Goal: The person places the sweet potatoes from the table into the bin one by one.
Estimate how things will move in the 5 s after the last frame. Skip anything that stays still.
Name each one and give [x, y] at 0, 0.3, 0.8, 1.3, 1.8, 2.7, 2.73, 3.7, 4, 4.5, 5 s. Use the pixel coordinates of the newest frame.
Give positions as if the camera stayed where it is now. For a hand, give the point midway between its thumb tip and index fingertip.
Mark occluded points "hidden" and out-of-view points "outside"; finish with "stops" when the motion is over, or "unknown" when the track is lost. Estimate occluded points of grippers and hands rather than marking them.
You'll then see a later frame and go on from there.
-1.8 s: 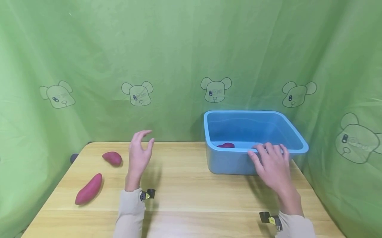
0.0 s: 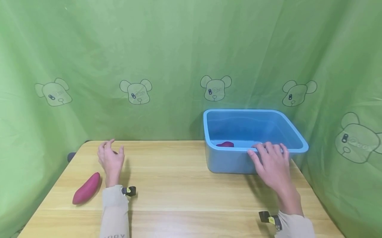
purple sweet potato: [110, 157] [110, 157] [110, 157] [110, 156] [109, 156] [110, 155] [110, 155] [111, 147] [111, 145] [113, 142] [115, 140]
left hand: [129, 143] [128, 145] [125, 149] [125, 152] [123, 154] [124, 153] [124, 152] [125, 145] [125, 143] [127, 139] [129, 136]

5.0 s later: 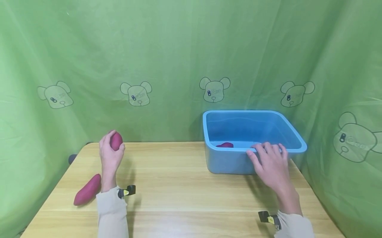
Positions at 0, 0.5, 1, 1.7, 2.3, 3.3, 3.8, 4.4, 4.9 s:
purple sweet potato: [115, 141] [117, 139] [121, 137] [126, 134] [132, 134] [142, 133] [147, 133] [150, 133] [153, 133]
left hand: [129, 138] [132, 136] [136, 133] [141, 131] [147, 130] [157, 131] [162, 131] [166, 132] [168, 132]

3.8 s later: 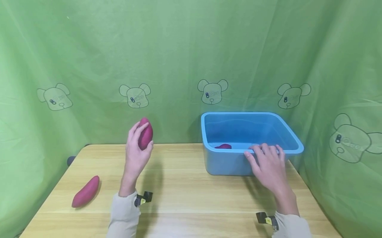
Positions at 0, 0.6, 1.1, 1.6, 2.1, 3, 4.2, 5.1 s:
purple sweet potato: [145, 134] [149, 135] [151, 135] [153, 135] [155, 135] [161, 136] [172, 138] [180, 139]
left hand: [160, 132] [164, 133] [167, 134] [169, 134] [171, 134] [177, 135] [187, 138] [195, 139]

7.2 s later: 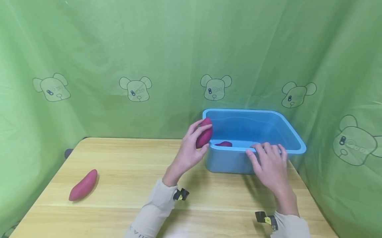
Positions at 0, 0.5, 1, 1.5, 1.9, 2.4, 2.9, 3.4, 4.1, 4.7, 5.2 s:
purple sweet potato: [204, 134] [211, 131] [217, 130] [221, 131] [223, 133] [224, 138] [233, 140] stops
left hand: [219, 135] [225, 132] [231, 132] [234, 132] [236, 133] [237, 136] [236, 138] [230, 141] [220, 143] [213, 145] [207, 146]

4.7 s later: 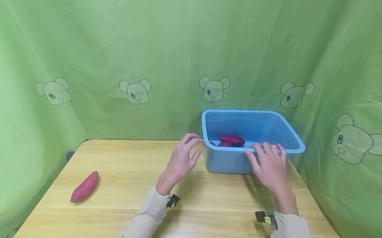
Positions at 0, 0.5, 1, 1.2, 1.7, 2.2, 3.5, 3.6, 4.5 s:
left hand: [212, 146] [206, 146] [201, 148] [198, 148] [193, 150] [187, 149] [170, 149] [169, 149] [156, 153]

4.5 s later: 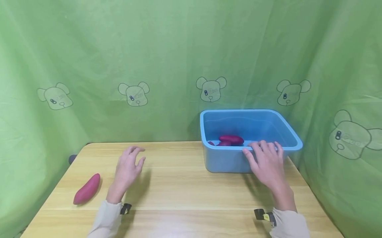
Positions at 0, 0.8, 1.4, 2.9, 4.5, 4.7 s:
left hand: [155, 154] [135, 154] [125, 156] [108, 171] [108, 182] [108, 183]

